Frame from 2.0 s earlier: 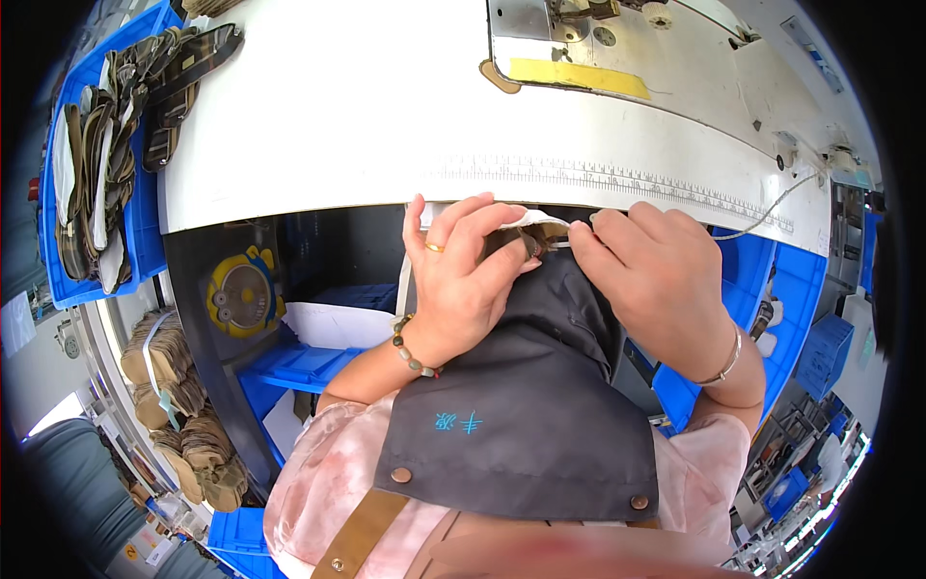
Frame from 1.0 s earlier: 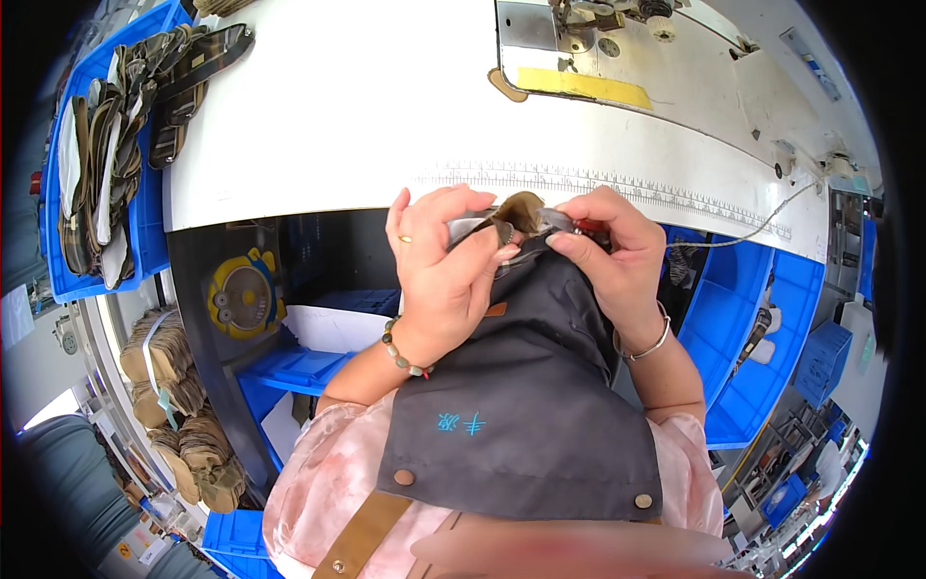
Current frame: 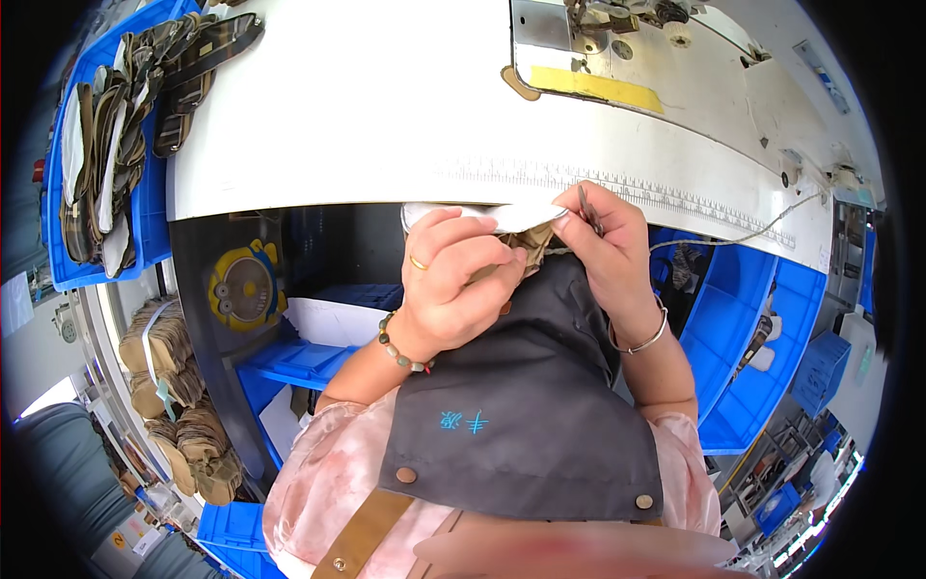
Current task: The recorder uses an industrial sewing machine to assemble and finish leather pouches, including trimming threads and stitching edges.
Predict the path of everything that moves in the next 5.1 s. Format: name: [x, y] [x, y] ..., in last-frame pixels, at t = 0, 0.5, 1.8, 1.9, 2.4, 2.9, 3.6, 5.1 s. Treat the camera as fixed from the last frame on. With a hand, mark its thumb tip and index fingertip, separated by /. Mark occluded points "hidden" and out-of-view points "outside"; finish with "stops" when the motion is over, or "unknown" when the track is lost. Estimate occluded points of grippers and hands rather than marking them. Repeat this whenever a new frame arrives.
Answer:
red and black thread snips: [590, 214] [587, 242] [568, 244] [568, 244] [569, 251] [615, 212] [586, 243] [602, 217]
left hand: [511, 265]/[520, 264] [516, 262]/[529, 249] [515, 267]/[538, 259] [513, 268]/[535, 260] [520, 270]/[534, 266] [518, 273]/[540, 268] [520, 268]/[539, 268] [514, 282]/[523, 279]
right hand: [553, 217]/[555, 227] [606, 251]/[601, 218] [610, 265]/[590, 233] [608, 262]/[591, 234] [561, 245]/[560, 232] [594, 238]/[606, 207] [607, 249]/[603, 231] [559, 225]/[568, 219]

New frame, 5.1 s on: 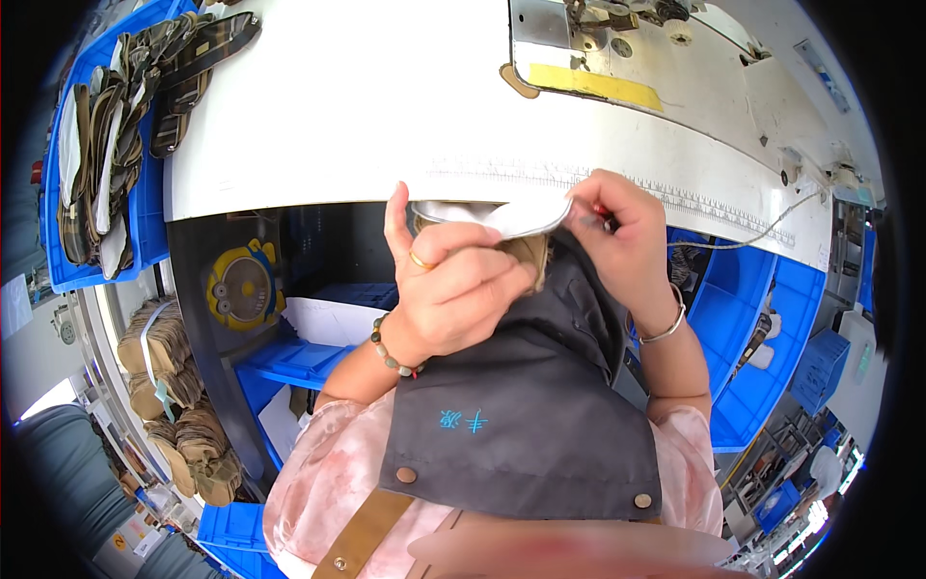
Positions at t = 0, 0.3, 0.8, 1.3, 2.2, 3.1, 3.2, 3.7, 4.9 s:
plaid zipper pouch with tan lining: [515, 236] [515, 237] [524, 239] [523, 237] [584, 241] [582, 262] [581, 261] [548, 256] [502, 199]
red and black thread snips: [602, 216] [597, 207] [697, 148] stops
left hand: [514, 281]/[523, 278] [506, 274]/[518, 272] [520, 270]/[530, 268] [414, 213]/[428, 193] [462, 220]/[485, 196] [500, 239]/[473, 169] [499, 238]/[468, 167] [457, 220]/[435, 166] [380, 118]/[377, 105]
right hand: [559, 224]/[568, 218] [569, 218]/[581, 204] [584, 217]/[587, 178] [599, 207]/[591, 211] [675, 225]/[651, 216] [646, 238]/[634, 231] [646, 236]/[633, 230] [648, 231]/[622, 230] [605, 186]/[601, 181]

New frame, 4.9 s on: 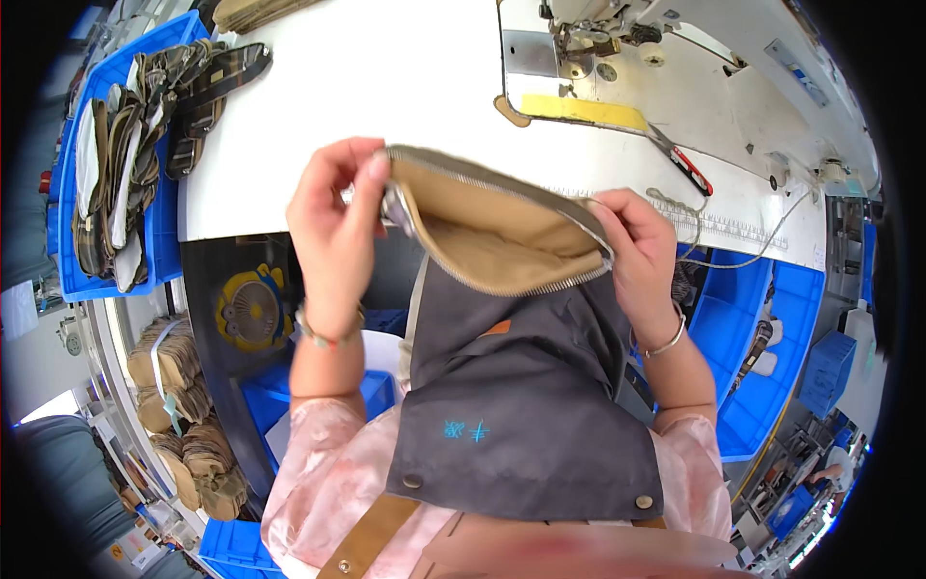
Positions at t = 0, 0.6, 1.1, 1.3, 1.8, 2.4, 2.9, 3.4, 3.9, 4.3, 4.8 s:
plaid zipper pouch with tan lining: [495, 224] [491, 106] [511, 76] [518, 79] [509, 58] [519, 91] [523, 87] [523, 92] [529, 88] [518, 76] [515, 64]
left hand: [380, 153]/[378, 141] [535, 197]/[520, 124] [527, 146]/[550, 94] [526, 140]/[544, 88] [526, 128]/[551, 84] [528, 110]/[539, 61] [535, 105]/[537, 60] [522, 110]/[539, 78] [511, 95]/[539, 73] [505, 91]/[526, 77] [514, 89]/[528, 82]
right hand: [592, 206]/[588, 202] [562, 150]/[559, 130] [573, 140]/[579, 131] [574, 137]/[563, 120] [565, 132]/[560, 120] [564, 111]/[561, 103] [579, 112]/[577, 114] [578, 113]/[576, 113] [577, 112]/[572, 112] [574, 132]/[572, 122] [563, 115]/[563, 109]

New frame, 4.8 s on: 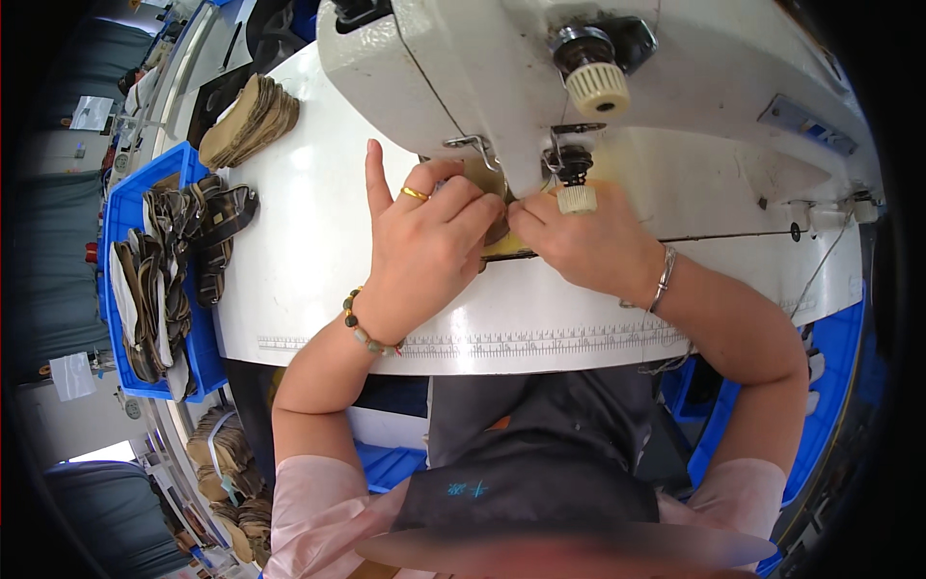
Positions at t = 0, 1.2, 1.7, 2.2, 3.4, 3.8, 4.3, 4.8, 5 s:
plaid zipper pouch with tan lining: [472, 185] [458, 177] [473, 169] [464, 186] [474, 176] [482, 172] [477, 171] stops
left hand: [474, 217]/[485, 208] [499, 231]/[513, 222] [488, 207]/[501, 178] [452, 201]/[484, 170] [476, 216]/[497, 201] [477, 206]/[496, 197] [476, 211]/[498, 199] [492, 225]/[512, 210] [494, 221]/[512, 204]
right hand: [535, 229]/[532, 223] [540, 265]/[541, 256] [542, 239]/[544, 233] [538, 232]/[536, 224] [539, 234]/[549, 222] [533, 211]/[548, 199] [538, 259]/[537, 241] [543, 249]/[540, 238] [540, 245]/[538, 232]

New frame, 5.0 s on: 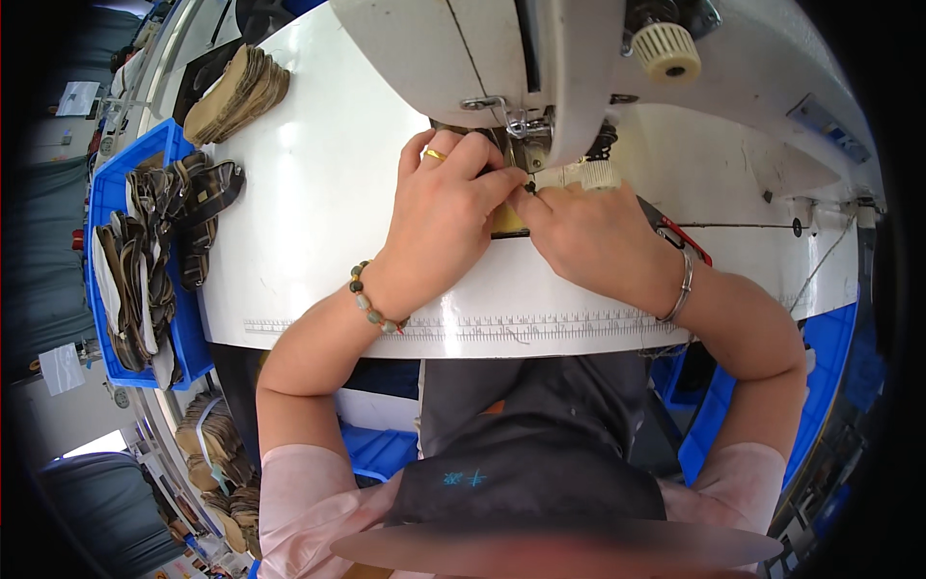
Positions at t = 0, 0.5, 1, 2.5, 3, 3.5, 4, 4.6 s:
plaid zipper pouch with tan lining: [475, 139] [484, 141] [481, 153] [417, 136] [416, 138] [406, 135] [408, 135] [412, 152]
left hand: [496, 198]/[516, 180] [492, 186]/[512, 161] [480, 186]/[502, 166] [489, 193]/[509, 167] [487, 194]/[499, 182] [482, 178]/[498, 160] [475, 196]/[497, 178] [483, 193]/[502, 179]
right hand: [544, 224]/[541, 210] [550, 210]/[538, 191] [546, 208]/[544, 204] [546, 220]/[540, 211] [547, 218]/[547, 214] [550, 209]/[540, 202] [540, 220]/[530, 210] [544, 222]/[549, 222]

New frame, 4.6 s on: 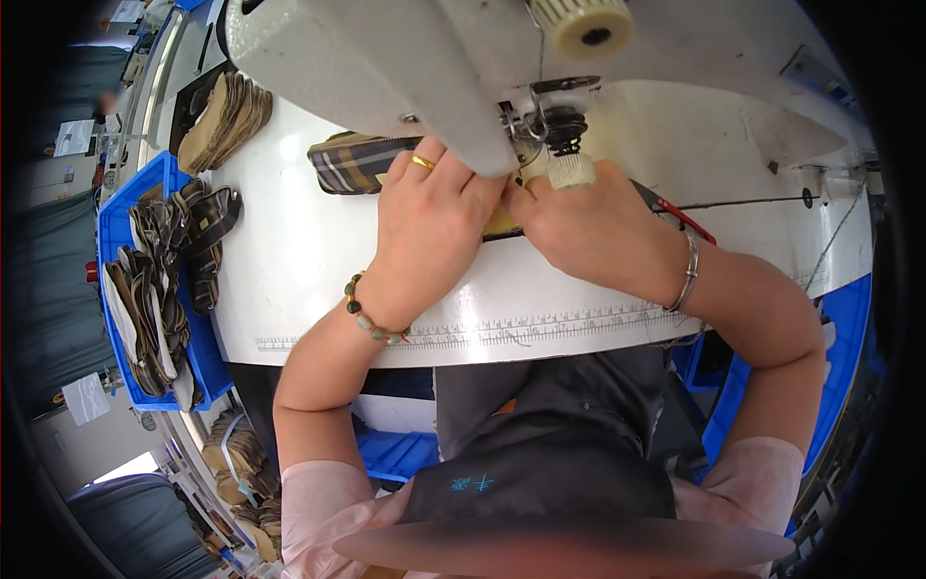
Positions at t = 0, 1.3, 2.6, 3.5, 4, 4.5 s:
left hand: [471, 194]/[488, 177] [481, 200]/[489, 176] [463, 168]/[488, 147] [468, 167]/[481, 151] [474, 162]/[482, 146] [472, 160]/[483, 144]
right hand: [537, 217]/[542, 216] [541, 213]/[546, 210] [550, 197]/[522, 169] [550, 195]/[516, 164] [552, 183]/[520, 158] [550, 181]/[521, 154]

